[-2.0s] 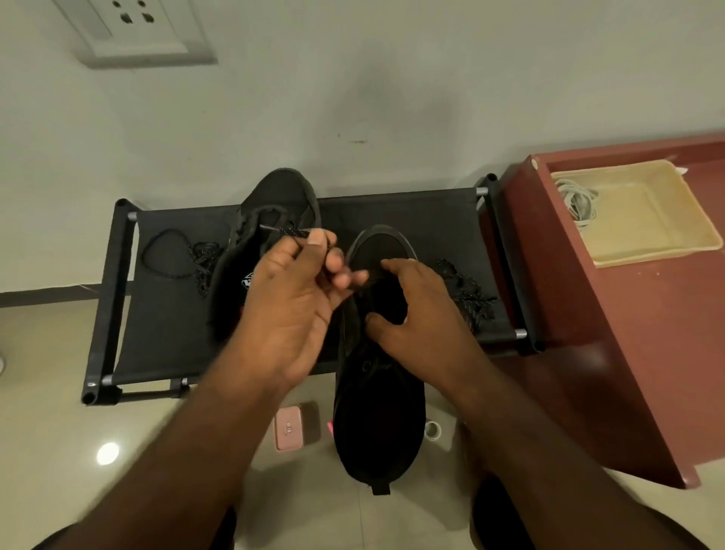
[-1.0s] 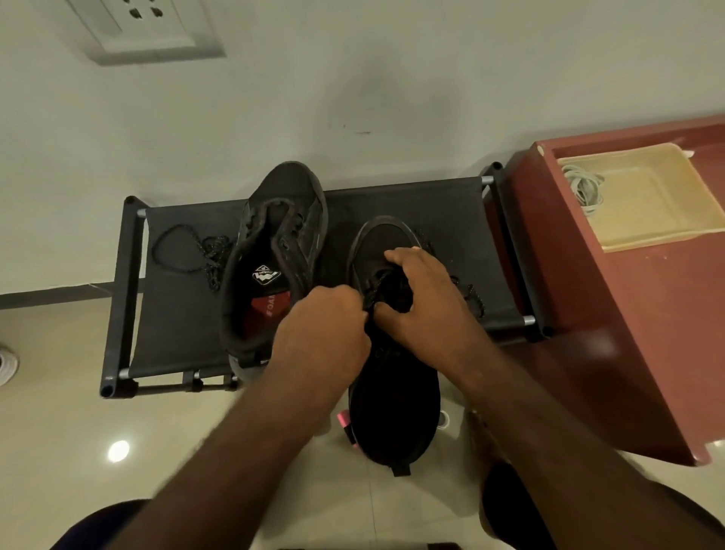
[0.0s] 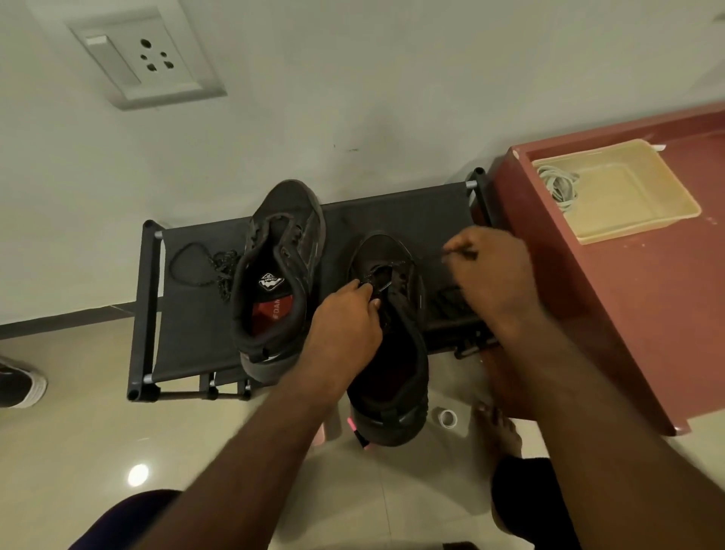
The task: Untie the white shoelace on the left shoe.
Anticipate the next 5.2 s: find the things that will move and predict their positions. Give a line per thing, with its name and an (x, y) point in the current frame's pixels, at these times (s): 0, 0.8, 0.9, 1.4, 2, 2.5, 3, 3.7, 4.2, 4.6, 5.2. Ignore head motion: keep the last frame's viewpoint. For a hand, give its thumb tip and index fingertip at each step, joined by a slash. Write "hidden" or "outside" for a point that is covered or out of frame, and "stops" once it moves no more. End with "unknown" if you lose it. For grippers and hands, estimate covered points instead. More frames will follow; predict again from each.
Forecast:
black sneaker: (387, 338) (387, 338) (387, 337) (386, 336) (387, 338) (386, 340) (389, 341) (383, 322) stops
black speckled shoelace: (436, 278) (407, 268) (399, 268) (380, 258) (429, 287) (384, 270) (443, 304) (443, 245) (476, 233) (481, 241) (325, 235)
left hand: (374, 293)/(375, 289) (372, 260)/(360, 256) (367, 257)/(356, 256) (363, 222)/(357, 239) (376, 277)/(361, 271) (375, 278)/(358, 271) (375, 276)/(357, 272) (322, 197)/(319, 204) (441, 212)/(432, 240) (360, 206)/(356, 235) outside
right hand: (447, 250)/(442, 248) (415, 259)/(411, 271) (386, 271)/(396, 270) (394, 263)/(400, 268) (477, 212)/(471, 234) (394, 267)/(400, 271) (431, 251)/(437, 273) (588, 188)/(580, 218) (502, 246)/(500, 275) outside/(723, 349) unknown

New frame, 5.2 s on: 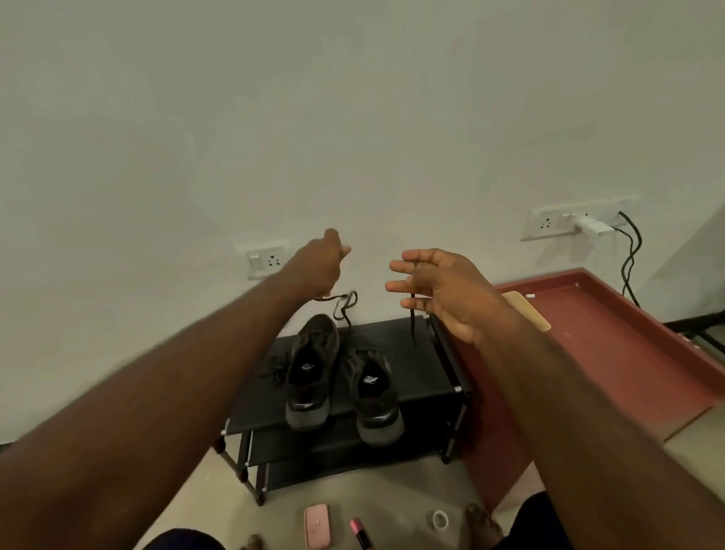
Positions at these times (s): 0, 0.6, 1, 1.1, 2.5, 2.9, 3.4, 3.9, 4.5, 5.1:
black speckled shoelace: (349, 308) (362, 265) (369, 278) (376, 284) (368, 361) (372, 359) (377, 355) (350, 281) (377, 254) (385, 238)
left hand: (337, 253)/(335, 251) (331, 134)/(337, 151) (342, 171)/(353, 194) (355, 188)/(371, 206) (357, 370)/(364, 387) (347, 371)/(354, 386) (354, 371)/(360, 386) (345, 215)/(359, 220) (383, 97)/(406, 114) (385, 105)/(396, 113)
right hand: (408, 276)/(400, 259) (361, 152)/(354, 161) (355, 187)/(357, 196) (357, 205)/(353, 214) (381, 341)/(377, 348) (393, 335)/(395, 341) (400, 339)/(394, 343) (357, 236)/(351, 238) (388, 134)/(380, 142) (388, 102)/(398, 137)

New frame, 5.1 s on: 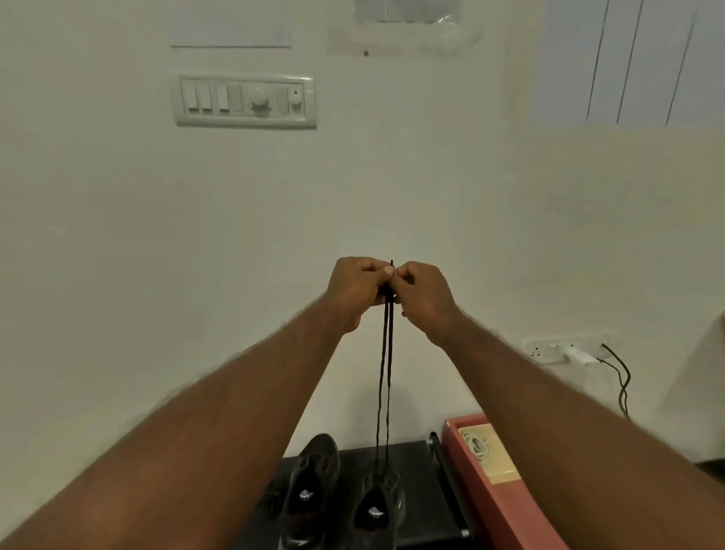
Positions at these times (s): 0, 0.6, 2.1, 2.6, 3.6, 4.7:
black sneaker: (377, 513) (377, 513) (377, 513) (377, 513) (377, 513) (371, 535)
black speckled shoelace: (386, 369) (385, 373) (375, 363) (373, 351) (375, 426) (379, 476)
left hand: (388, 272)/(396, 277) (376, 270)/(382, 273) (369, 259)/(371, 260) (369, 245)/(369, 244) (319, 381)/(319, 386) outside
right hand: (390, 270)/(397, 292) (385, 279)/(387, 297) (377, 263)/(384, 279) (375, 253)/(375, 264) (398, 366)/(406, 387) (384, 535)/(386, 535)

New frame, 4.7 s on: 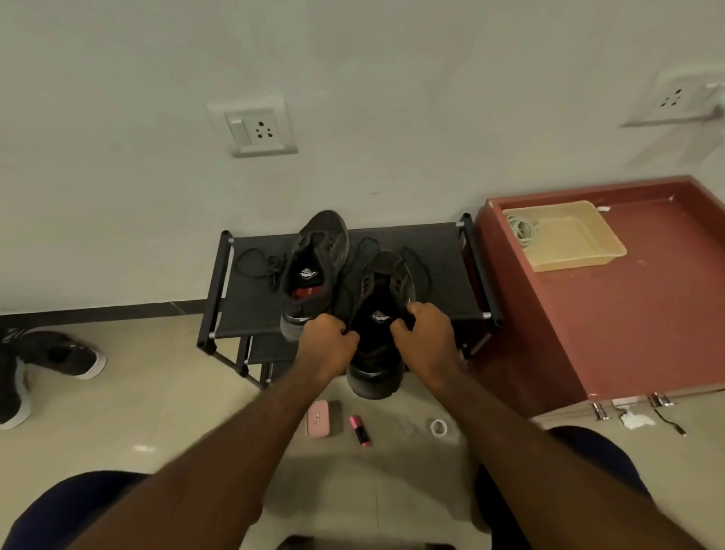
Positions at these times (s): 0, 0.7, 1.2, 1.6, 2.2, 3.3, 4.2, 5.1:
black sneaker: (381, 323) (375, 307) (382, 307) (388, 306) (384, 309) (383, 313) stops
black speckled shoelace: (397, 259) (397, 259) (399, 264) (407, 265) (402, 268) stops
left hand: (350, 337)/(343, 352) (389, 302)/(377, 298) (394, 299)/(387, 290) (399, 298)/(394, 293) (393, 289)/(400, 294) (403, 292)/(400, 297) (402, 297)/(401, 311) (401, 297)/(401, 312)
right hand: (396, 320)/(398, 319) (375, 339)/(391, 323) (399, 312)/(394, 312) (422, 292)/(410, 297) (408, 279)/(409, 271) (405, 278)/(406, 272) (423, 274)/(424, 266) (405, 281)/(411, 270)

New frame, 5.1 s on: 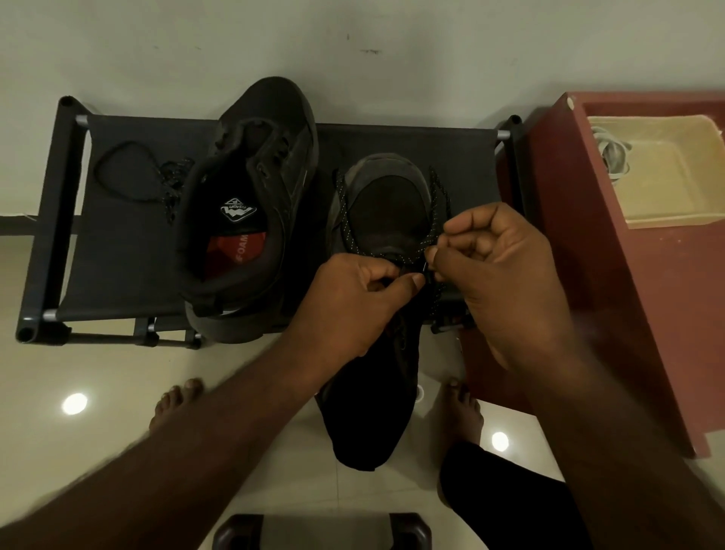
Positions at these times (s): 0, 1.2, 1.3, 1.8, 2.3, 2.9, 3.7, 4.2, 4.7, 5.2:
black speckled shoelace: (432, 232) (420, 231) (421, 229) (408, 219) (416, 230) (403, 222) (407, 220) (417, 233) (404, 221) (423, 257)
left hand: (417, 276)/(412, 300) (413, 263)/(410, 291) (411, 260)/(410, 289) (406, 247)/(412, 281) (398, 244)/(402, 276) (401, 247)/(407, 276) (396, 248)/(405, 273) stops
right hand: (430, 247)/(445, 227) (445, 237)/(434, 245) (439, 242)/(437, 263) (413, 258)/(416, 275) (471, 238)/(471, 257) (407, 254)/(412, 261) (402, 249)/(410, 252) (487, 210)/(495, 227) (403, 252)/(408, 263) (493, 214)/(504, 233)

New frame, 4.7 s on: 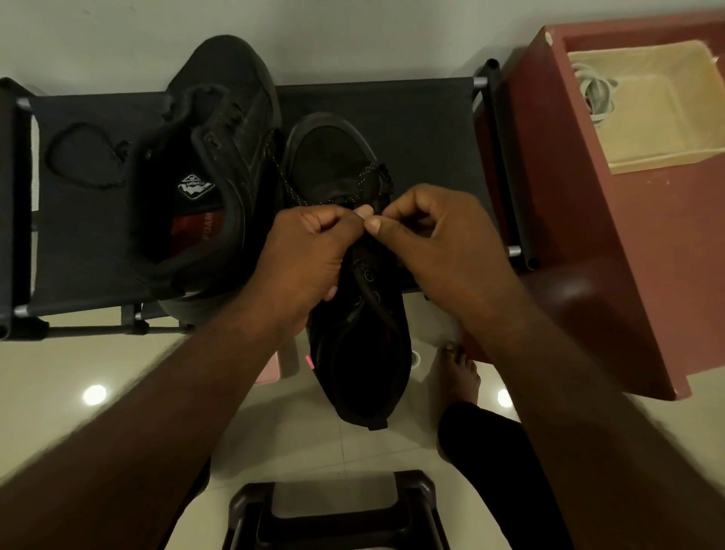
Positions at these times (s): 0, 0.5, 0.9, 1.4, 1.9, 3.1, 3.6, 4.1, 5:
black sneaker: (355, 272) (353, 272) (354, 272) (353, 270) (352, 272) (384, 265) stops
black speckled shoelace: (372, 184) (390, 220) (356, 190) (389, 198) (351, 192) (335, 185) (394, 77) (416, 86) (418, 40)
left hand: (365, 208)/(375, 237) (365, 210)/(372, 240) (329, 191)/(360, 222) (330, 186)/(361, 222) (329, 185)/(353, 221) (338, 159)/(332, 148) (394, 12)/outside outside/(400, 60) (357, 1)/(362, 14)
right hand: (371, 216)/(378, 228) (459, 167)/(468, 185) (379, 200)/(387, 226) (420, 171)/(438, 211) (343, 255)/(364, 177) (416, 208)/(421, 154) (381, 128)/(377, 109) (431, 116)/(426, 88) (453, 108)/(413, 116)

